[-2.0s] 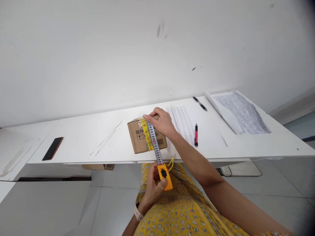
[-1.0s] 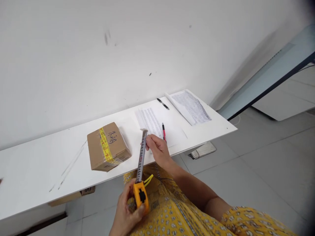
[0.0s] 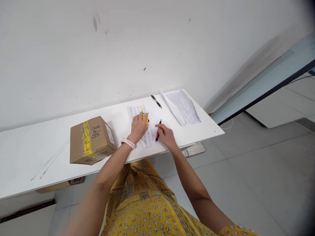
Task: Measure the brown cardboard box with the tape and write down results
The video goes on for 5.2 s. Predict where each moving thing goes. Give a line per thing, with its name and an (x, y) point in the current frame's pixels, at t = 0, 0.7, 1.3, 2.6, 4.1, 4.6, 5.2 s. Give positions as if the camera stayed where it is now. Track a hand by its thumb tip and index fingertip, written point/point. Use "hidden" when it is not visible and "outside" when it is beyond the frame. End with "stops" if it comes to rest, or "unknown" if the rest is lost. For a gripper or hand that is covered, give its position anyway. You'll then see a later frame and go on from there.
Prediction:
red and black pen: (158, 131) (164, 137) (165, 134) (164, 134) (164, 134) (164, 134) (160, 135)
left hand: (146, 122)/(147, 114) (154, 151)/(154, 142) (156, 155)/(156, 143) stops
right hand: (159, 129)/(156, 127) (155, 132)/(155, 131) (155, 133)/(160, 138) (155, 134)/(159, 138) (156, 133)/(160, 138) (156, 133)/(160, 138) (160, 132)/(156, 129)

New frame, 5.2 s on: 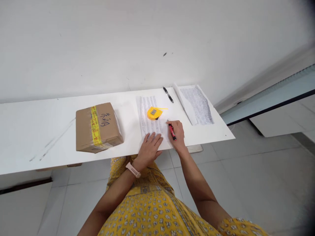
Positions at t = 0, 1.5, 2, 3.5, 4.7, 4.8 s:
yellow tape measure: (154, 113) (97, 183) (102, 195) (46, 200) (51, 157) (50, 159)
red and black pen: (172, 131) (163, 132) stops
left hand: (163, 150)/(163, 139) (88, 199)/(95, 166) (92, 219)/(102, 170) (14, 217)/(62, 167) (37, 157)/(68, 148) (34, 164)/(67, 151)
right hand: (170, 127)/(167, 124) (100, 189)/(99, 161) (99, 169)/(107, 161) (98, 103)/(107, 107) (109, 131)/(115, 135) (109, 131)/(116, 135)

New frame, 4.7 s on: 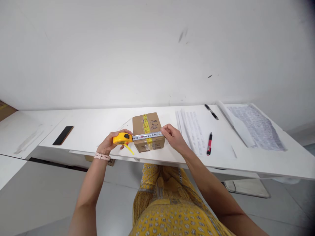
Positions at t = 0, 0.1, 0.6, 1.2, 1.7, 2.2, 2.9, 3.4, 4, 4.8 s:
yellow tape measure: (123, 138) (123, 139) (127, 171) (127, 155) (143, 153) (144, 153) (144, 161) (131, 183) (178, 176) (205, 120)
left hand: (119, 135)/(132, 135) (120, 138)/(132, 137) (117, 173)/(133, 158) (119, 152)/(128, 146) (138, 144)/(145, 145) (141, 149)/(147, 144) (137, 162)/(145, 152) (118, 190)/(139, 165) (178, 184)/(172, 152) (203, 125)/(210, 116)
right hand: (161, 129)/(164, 134) (162, 128)/(166, 133) (169, 127)/(165, 126) (159, 136)/(161, 130) (160, 121)/(157, 115) (160, 117)/(150, 115) (161, 113)/(152, 112) (150, 148)/(145, 143) (194, 148)/(186, 152) (215, 135)/(211, 130)

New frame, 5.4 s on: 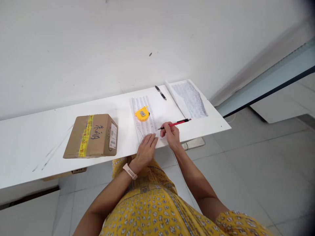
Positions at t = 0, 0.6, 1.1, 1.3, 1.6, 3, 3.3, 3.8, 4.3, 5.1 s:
red and black pen: (175, 124) (172, 127) (169, 127) (169, 128) (168, 128) (169, 127) (168, 127) (168, 127) (168, 127) (155, 130)
left hand: (153, 145)/(158, 138) (159, 148)/(160, 138) (158, 147)/(159, 138) (159, 148)/(160, 138) (159, 148)/(160, 138) (159, 147)/(159, 138) (159, 148)/(159, 138) (159, 148)/(159, 139) (159, 148)/(159, 139) (150, 153)/(151, 143)
right hand: (165, 123)/(162, 128) (158, 127)/(161, 130) (158, 128)/(162, 132) (158, 128)/(163, 132) (158, 128)/(162, 132) (158, 128)/(163, 132) (159, 128)/(163, 132) (159, 128)/(163, 132) (160, 128)/(164, 132) (137, 120)/(139, 108)

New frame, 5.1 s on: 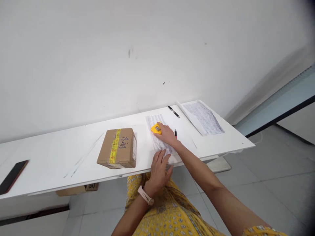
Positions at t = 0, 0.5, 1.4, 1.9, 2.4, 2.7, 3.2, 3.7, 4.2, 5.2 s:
yellow tape measure: (157, 128) (146, 173) (125, 202) (106, 208) (106, 202) (101, 199) (71, 165) (87, 157) (85, 161) (83, 160)
left hand: (170, 165)/(170, 155) (154, 188)/(142, 163) (124, 215)/(132, 184) (97, 211)/(112, 191) (96, 201)/(110, 182) (93, 201)/(109, 182) (68, 160)/(88, 159) (84, 151)/(100, 155) (82, 155)/(97, 157) (84, 156)/(93, 155)
right hand: (155, 133)/(157, 123) (150, 184)/(141, 162) (141, 182)/(135, 167) (113, 129)/(114, 127) (116, 134)/(120, 137) (117, 132)/(121, 136) (131, 162)/(140, 170) (126, 159)/(137, 164) stops

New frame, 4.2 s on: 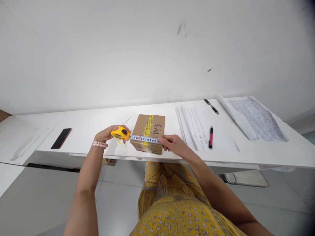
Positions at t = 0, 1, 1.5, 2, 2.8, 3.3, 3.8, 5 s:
brown cardboard box with yellow tape: (148, 134) (148, 134) (148, 134) (148, 134) (151, 129) (151, 124) (153, 125) (149, 124)
yellow tape measure: (121, 134) (120, 132) (120, 133) (131, 170) (127, 147) (142, 128) (146, 127) (151, 145)
left hand: (120, 128)/(130, 133) (121, 129)/(127, 130) (123, 130)/(130, 132) (126, 175)/(145, 162) (119, 147)/(125, 139) (137, 124)/(146, 121) (141, 118)/(148, 120) (150, 143)/(150, 137)
right hand: (158, 138)/(166, 147) (159, 139)/(166, 149) (159, 139)/(167, 150) (157, 155)/(170, 161) (160, 143)/(162, 128) (157, 121)/(156, 115) (157, 125)/(150, 116) (155, 115)/(146, 113)

